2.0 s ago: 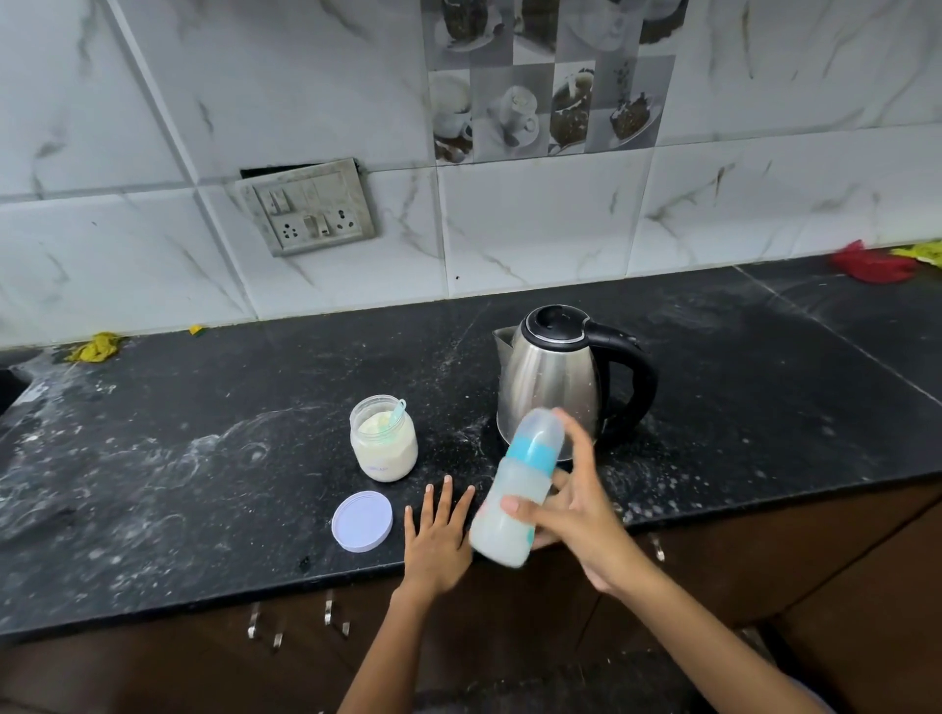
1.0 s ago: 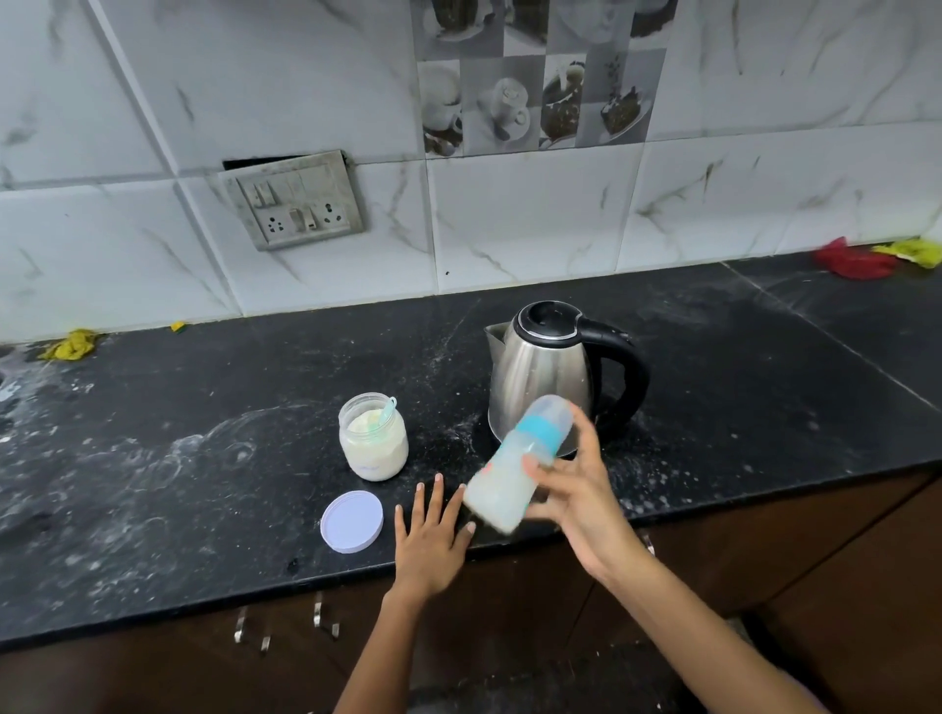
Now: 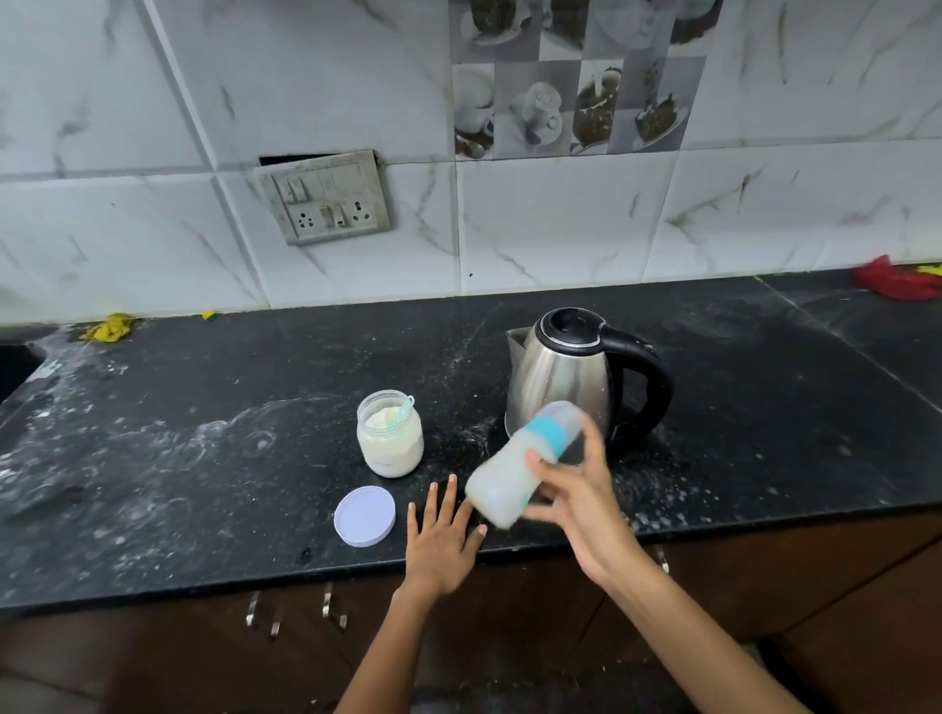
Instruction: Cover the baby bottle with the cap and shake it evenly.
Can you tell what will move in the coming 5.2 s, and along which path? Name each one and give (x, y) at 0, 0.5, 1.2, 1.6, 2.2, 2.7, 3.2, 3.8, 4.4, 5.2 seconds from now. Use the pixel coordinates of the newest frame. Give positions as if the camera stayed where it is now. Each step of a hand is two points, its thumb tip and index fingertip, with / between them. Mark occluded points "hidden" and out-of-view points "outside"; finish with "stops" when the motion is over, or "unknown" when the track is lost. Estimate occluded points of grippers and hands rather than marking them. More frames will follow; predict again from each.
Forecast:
baby bottle with blue collar: (524, 464) (535, 459) (522, 461) (513, 487) (544, 477) (550, 470) (561, 438) (563, 425) (574, 416) (531, 476)
right hand: (526, 462)/(559, 408) (537, 459)/(564, 410) (531, 457)/(554, 400) (518, 480)/(527, 420) (532, 467)/(515, 452) (542, 459)/(529, 448) (541, 465)/(609, 387) (550, 433)/(590, 388) (567, 412)/(603, 386) (533, 472)/(569, 404)

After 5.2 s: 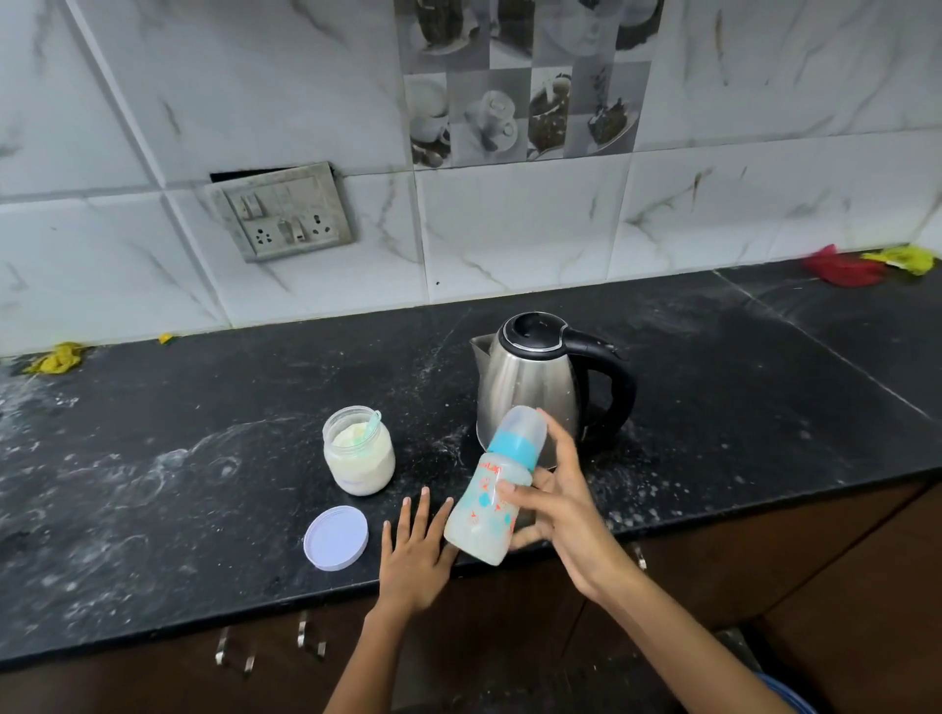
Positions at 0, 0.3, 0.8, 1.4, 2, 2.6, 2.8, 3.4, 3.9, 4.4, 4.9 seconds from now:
baby bottle with blue collar: (497, 486) (501, 472) (534, 443) (519, 446) (498, 486) (484, 492) (526, 442) (495, 479) (511, 476) (507, 491) (483, 494)
right hand: (498, 482)/(531, 410) (504, 470)/(536, 406) (533, 441)/(559, 402) (525, 443)/(549, 397) (503, 482)/(527, 421) (492, 479)/(510, 425) (531, 436)/(548, 404) (500, 469)/(512, 428) (534, 464)/(500, 430) (499, 487)/(492, 465) (466, 516)/(523, 422)

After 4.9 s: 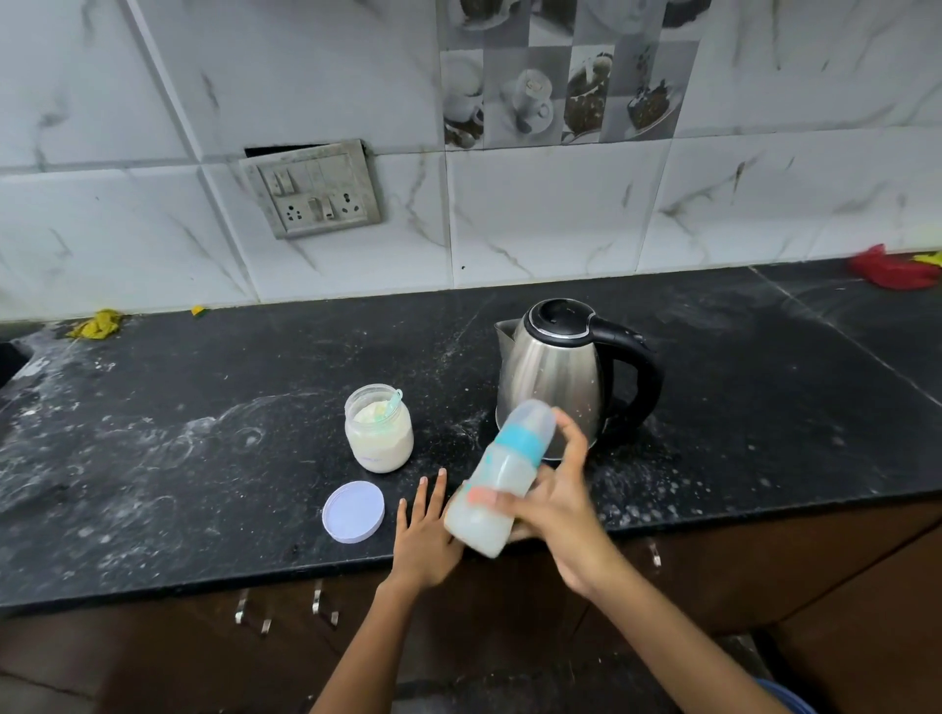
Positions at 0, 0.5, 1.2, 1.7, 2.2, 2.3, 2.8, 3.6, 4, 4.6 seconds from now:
baby bottle with blue collar: (502, 477) (539, 430) (547, 439) (519, 447) (510, 449) (499, 465) (542, 410) (484, 473) (524, 435) (493, 476)
right hand: (484, 498)/(546, 408) (515, 447)/(581, 395) (530, 442)/(585, 414) (511, 441)/(566, 403) (502, 453)/(548, 402) (490, 460)/(534, 401) (522, 412)/(569, 381) (492, 449)/(531, 391) (537, 419)/(577, 388) (503, 457)/(522, 412)

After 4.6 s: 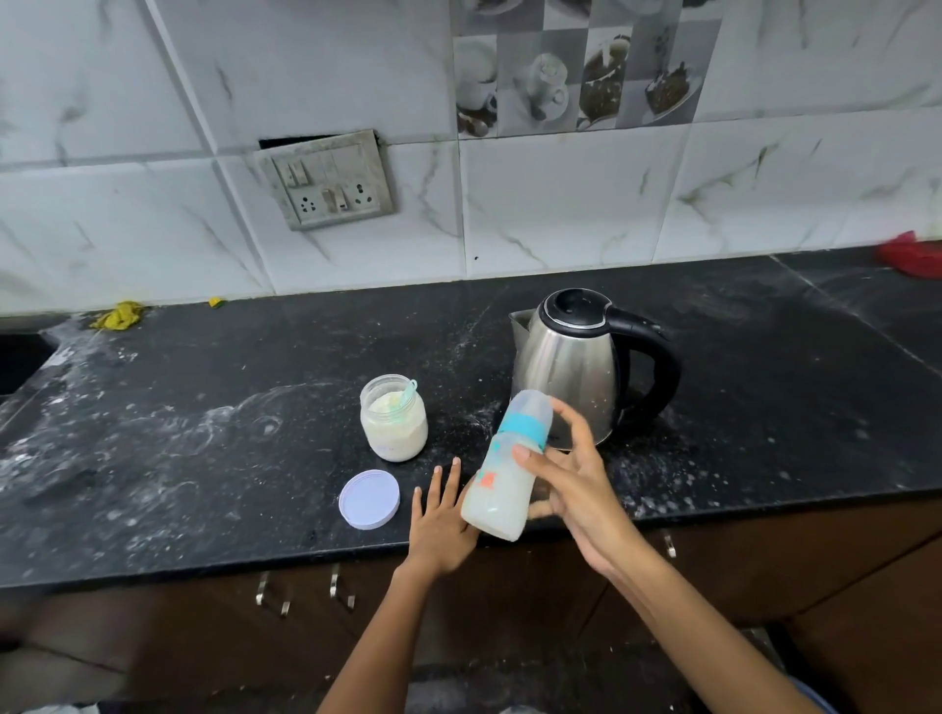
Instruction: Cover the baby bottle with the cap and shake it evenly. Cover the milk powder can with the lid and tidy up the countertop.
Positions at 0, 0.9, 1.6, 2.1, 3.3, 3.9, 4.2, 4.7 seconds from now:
baby bottle with blue collar: (509, 465) (549, 473) (560, 398) (517, 448) (520, 430) (510, 455) stops
left hand: (482, 509)/(472, 462) (485, 503)/(478, 465) (484, 502)/(477, 463) (480, 507)/(473, 466) (485, 503)/(473, 464) (486, 504)/(477, 464) (440, 506)/(430, 470) (403, 511)/(351, 472)
right hand: (520, 446)/(539, 401) (549, 418)/(517, 438) (579, 396)/(532, 394) (523, 440)/(561, 379) (516, 439)/(558, 374) (490, 486)/(525, 424) (512, 516)/(531, 494) (429, 491)/(431, 474)

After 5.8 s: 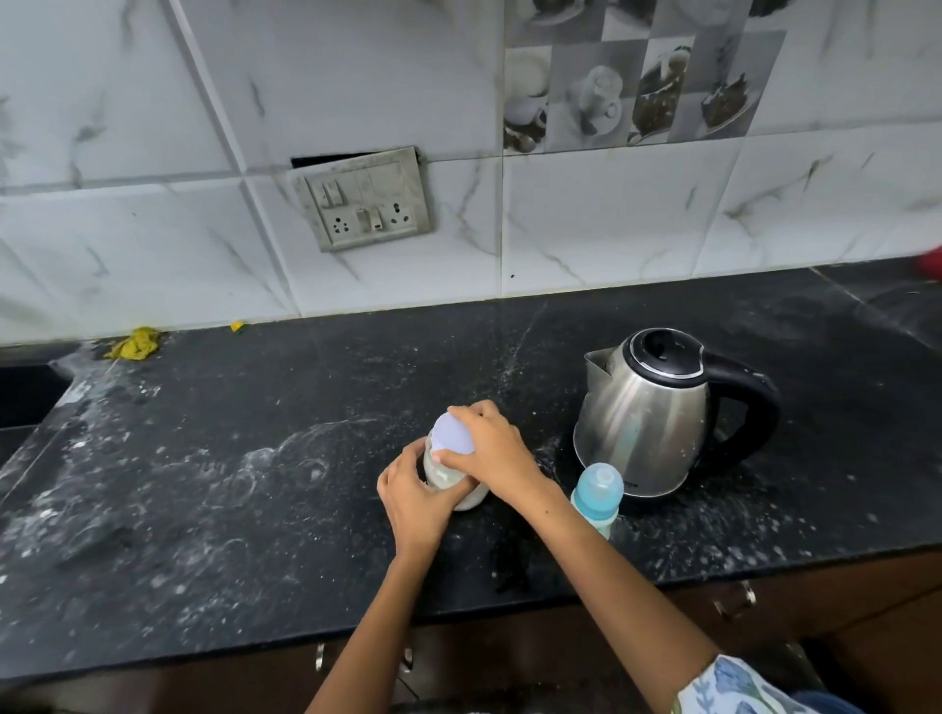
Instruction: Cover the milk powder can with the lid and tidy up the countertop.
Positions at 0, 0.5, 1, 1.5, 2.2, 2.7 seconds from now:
baby bottle with blue collar: (595, 506) (595, 506) (595, 506) (595, 506) (590, 511) (535, 452)
left hand: (476, 470)/(438, 440) (466, 472)/(437, 445) (471, 470)/(438, 445) (457, 469)/(433, 445) (476, 468)/(434, 450) (473, 467)/(434, 453)
right hand: (437, 455)/(450, 408) (421, 466)/(452, 419) (434, 441)/(471, 426) (434, 463)/(458, 418) (575, 508)/(572, 457) (525, 450)/(530, 410)

